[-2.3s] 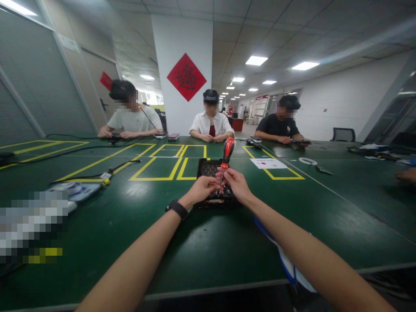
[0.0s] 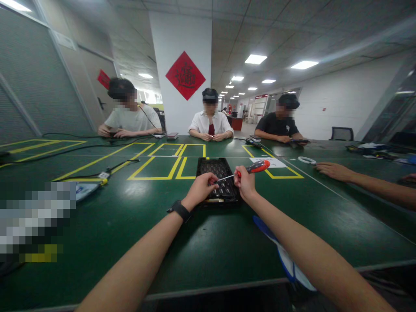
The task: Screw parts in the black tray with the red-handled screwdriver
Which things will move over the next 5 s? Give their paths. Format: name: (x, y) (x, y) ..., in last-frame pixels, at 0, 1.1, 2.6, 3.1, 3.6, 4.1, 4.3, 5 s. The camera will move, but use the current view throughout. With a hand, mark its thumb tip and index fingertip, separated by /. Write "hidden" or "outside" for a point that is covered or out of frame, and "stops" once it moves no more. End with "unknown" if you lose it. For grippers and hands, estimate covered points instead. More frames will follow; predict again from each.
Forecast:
red and black screwdriver: (247, 171) (252, 172) (239, 163) (244, 164) (241, 167) (239, 167) (239, 168) (237, 164)
left hand: (218, 187)/(218, 182) (215, 183)/(218, 180) (216, 185)/(218, 184) (223, 186)/(224, 181) (220, 178)/(222, 192) (224, 181)/(222, 196) (224, 182)/(222, 196) (226, 189)/(227, 191)
right hand: (238, 168)/(236, 174) (244, 167)/(242, 176) (231, 166)/(229, 163) (240, 165)/(236, 167) (237, 167)/(234, 171) (235, 167)/(233, 174) (236, 167)/(234, 173) (237, 166)/(230, 163)

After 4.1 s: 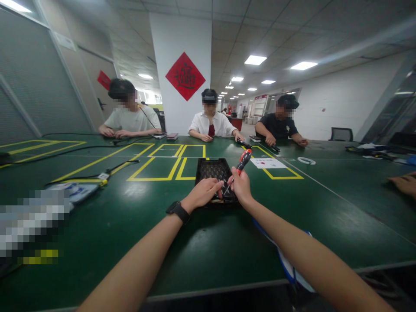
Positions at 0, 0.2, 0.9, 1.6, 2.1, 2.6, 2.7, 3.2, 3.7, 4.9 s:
red and black screwdriver: (239, 168) (239, 169) (237, 165) (233, 163) stops
left hand: (224, 182)/(222, 197) (224, 183)/(222, 197) (226, 190)/(227, 192) stops
right hand: (235, 168)/(233, 175) (236, 168)/(234, 174) (237, 167)/(230, 164) (233, 169)/(228, 166) stops

